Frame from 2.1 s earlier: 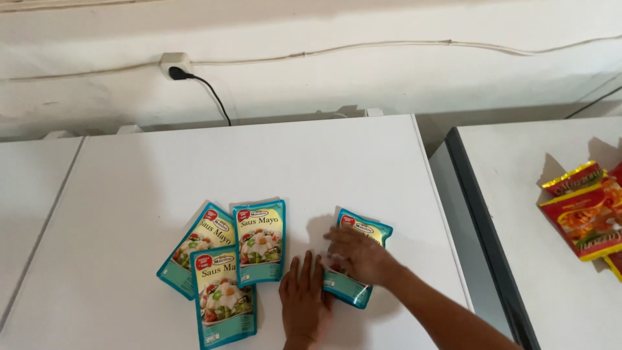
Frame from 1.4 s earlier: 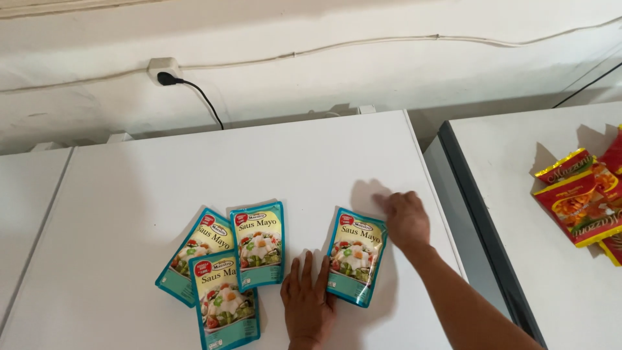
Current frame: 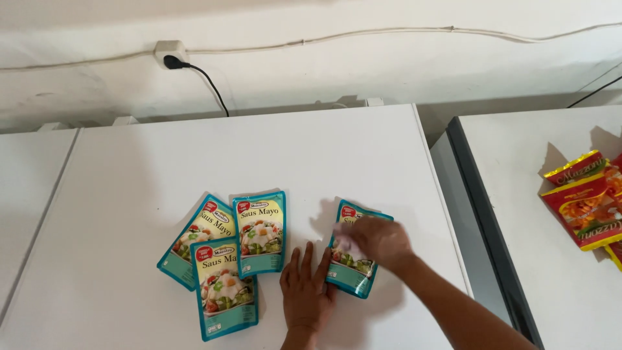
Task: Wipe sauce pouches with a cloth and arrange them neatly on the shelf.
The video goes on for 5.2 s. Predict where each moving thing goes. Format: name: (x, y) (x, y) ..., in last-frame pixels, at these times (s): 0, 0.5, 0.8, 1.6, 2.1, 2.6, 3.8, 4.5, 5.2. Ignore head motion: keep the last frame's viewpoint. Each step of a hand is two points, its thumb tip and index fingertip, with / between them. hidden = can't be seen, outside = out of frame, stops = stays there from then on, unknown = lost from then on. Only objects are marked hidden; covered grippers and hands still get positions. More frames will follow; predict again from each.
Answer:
pink cloth: (347, 243) (321, 253) (362, 191) (359, 216) (338, 220) (381, 197) hidden (387, 271) hidden
teal Saus Mayo pouch: (358, 249) (355, 239) (354, 244) (351, 270) (346, 268) (365, 249) (349, 207) (380, 215) (366, 236)
left hand: (331, 279)/(326, 247) (335, 275)/(324, 250) (335, 274)/(327, 245) (315, 258)/(321, 236) (328, 231)/(366, 227) (339, 229)/(365, 227) (318, 193)/(351, 187) (375, 196)/(347, 174) (343, 193)/(350, 208)
right hand: (351, 240)/(360, 234) (332, 270)/(339, 258) (361, 208)/(372, 203) (357, 233)/(359, 234) (354, 236)/(346, 211) (381, 196)/(373, 177) (370, 232)/(361, 208) (388, 196)/(365, 208) (393, 219)/(369, 222)

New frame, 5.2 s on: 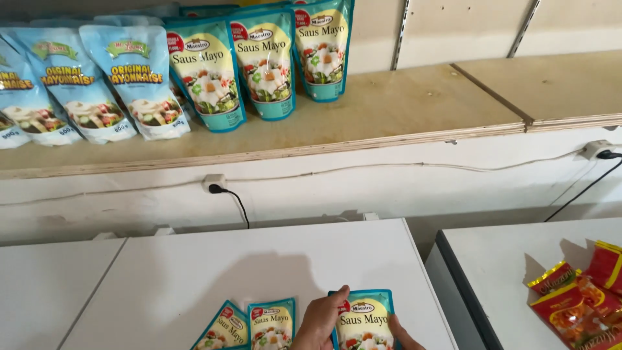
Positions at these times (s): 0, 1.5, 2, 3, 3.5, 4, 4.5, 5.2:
pink cloth: hidden (378, 154) (356, 122) (362, 111) (360, 246) (359, 332) (359, 344) (374, 295)
teal Saus Mayo pouch: (363, 331) (329, 96) (327, 76) (322, 81) stops
teal Saus Mayo pouch: (272, 332) hidden hidden hidden hidden (332, 334) (342, 349) outside
left hand: (344, 285)/(351, 300) (331, 143)/(312, 123) (328, 116)/(313, 96) (316, 130)/(302, 116) unknown
right hand: (394, 312)/(371, 313) (354, 131)/(356, 116) (346, 111)/(348, 105) (357, 126)/(365, 103) (333, 270)/(334, 257) (357, 334)/(363, 330) (359, 326)/(353, 324) (372, 311)/(360, 298)

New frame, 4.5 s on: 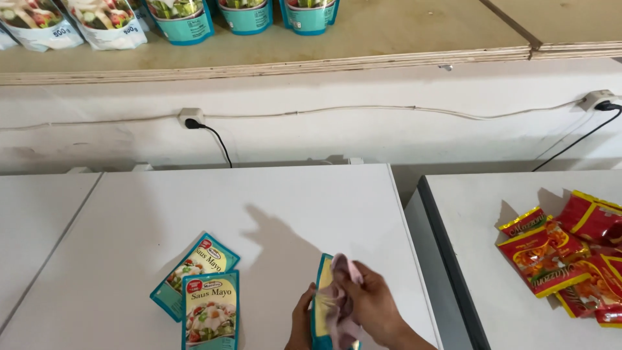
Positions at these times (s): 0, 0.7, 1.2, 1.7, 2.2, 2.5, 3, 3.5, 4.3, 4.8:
pink cloth: (342, 297) (359, 250) (358, 256) (365, 277) (383, 290) (386, 292) (373, 308) (354, 303) (385, 261) (387, 255)
teal Saus Mayo pouch: (327, 303) (354, 308) (389, 332) (369, 285) (360, 272) (364, 276) (357, 276) (347, 276) (346, 264) (343, 249)
left hand: (316, 285)/(338, 284) (326, 281)/(365, 279) (373, 311)/(416, 307) (354, 281)/(380, 269) (343, 271)/(365, 256) (347, 276)/(370, 259) (331, 266)/(364, 260) (326, 271)/(352, 267) (318, 258)/(350, 251) (326, 245)/(351, 237)
right hand: (343, 279)/(337, 278) (356, 264)/(345, 253) (358, 258)/(365, 260) (381, 287)/(369, 270) (395, 304)/(384, 278) (403, 309)/(390, 290) (387, 313)/(379, 297) (363, 315)/(361, 294) (345, 292)/(342, 279) (359, 282)/(349, 262)

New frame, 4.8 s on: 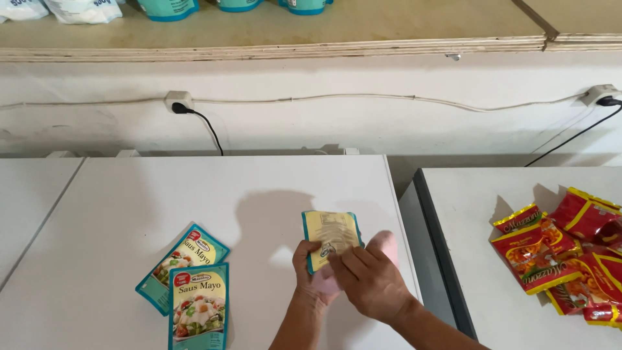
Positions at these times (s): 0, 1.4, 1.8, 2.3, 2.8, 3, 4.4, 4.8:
pink cloth: (374, 251) (389, 264) (352, 258) (338, 262) (357, 252) (363, 249) hidden hidden
teal Saus Mayo pouch: (330, 243) (332, 242) (329, 261) (326, 255) (351, 251) (344, 263) (388, 203) (430, 43)
left hand: (313, 239)/(339, 231) (304, 234)/(337, 228) (308, 237)/(343, 231) (305, 234)/(339, 228) (318, 218)/(301, 223) (321, 222)/(337, 230) (358, 140)/(369, 158) outside
right hand: (345, 278)/(335, 257) (330, 275)/(340, 274) (337, 264)/(334, 252) (369, 286)/(363, 274) (384, 242)/(356, 239) (373, 243)/(360, 237) unknown

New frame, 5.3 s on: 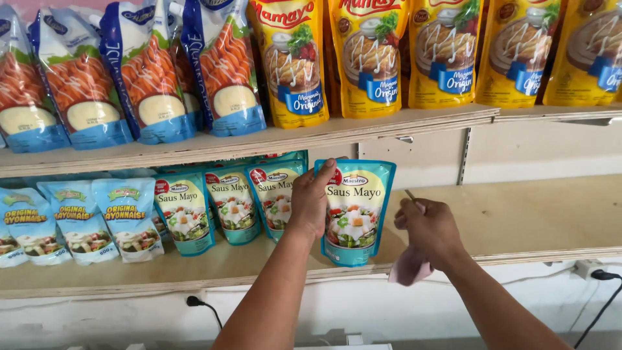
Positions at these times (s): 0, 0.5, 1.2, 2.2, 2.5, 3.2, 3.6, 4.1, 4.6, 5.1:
pink cloth: (410, 266) (398, 250) (345, 244) (337, 227) (335, 224) (336, 227) (336, 228) (339, 231) (324, 252) outside
teal Saus Mayo pouch: (354, 212) (355, 214) (350, 209) (340, 171) (328, 166) stops
left hand: (331, 160)/(343, 166) (336, 181)/(337, 190) (333, 247)/(345, 239) (326, 238)/(330, 221) (325, 236)/(326, 224) (326, 239)/(327, 226) (326, 240)/(327, 227) (328, 240)/(328, 229) (328, 256)/(328, 245) outside
right hand: (404, 205)/(405, 211) (385, 200)/(380, 210) (362, 224)/(388, 199) (346, 172)/(343, 170) (335, 167)/(332, 167) (332, 172)/(336, 167) (337, 170)/(338, 170) (346, 185)/(352, 182) (333, 272)/(323, 229) outside

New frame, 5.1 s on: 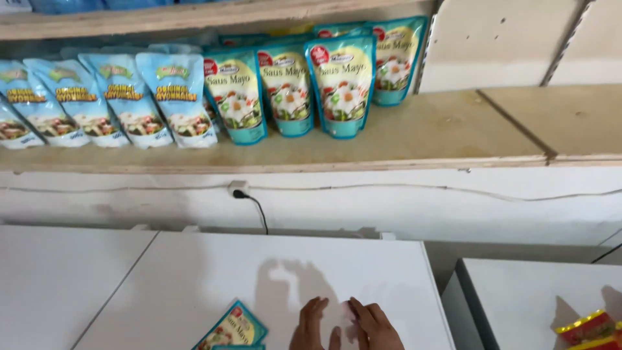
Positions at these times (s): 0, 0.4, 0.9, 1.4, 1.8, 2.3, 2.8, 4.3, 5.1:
pink cloth: (350, 311) outside outside outside outside outside outside outside outside
teal Saus Mayo pouch: (238, 347) outside outside outside outside outside outside outside outside
left hand: (331, 327)/(321, 297) outside/(240, 348) outside/(328, 347) outside outside outside outside outside outside
right hand: (361, 325)/(352, 299) outside outside outside outside outside outside outside outside/(384, 342)

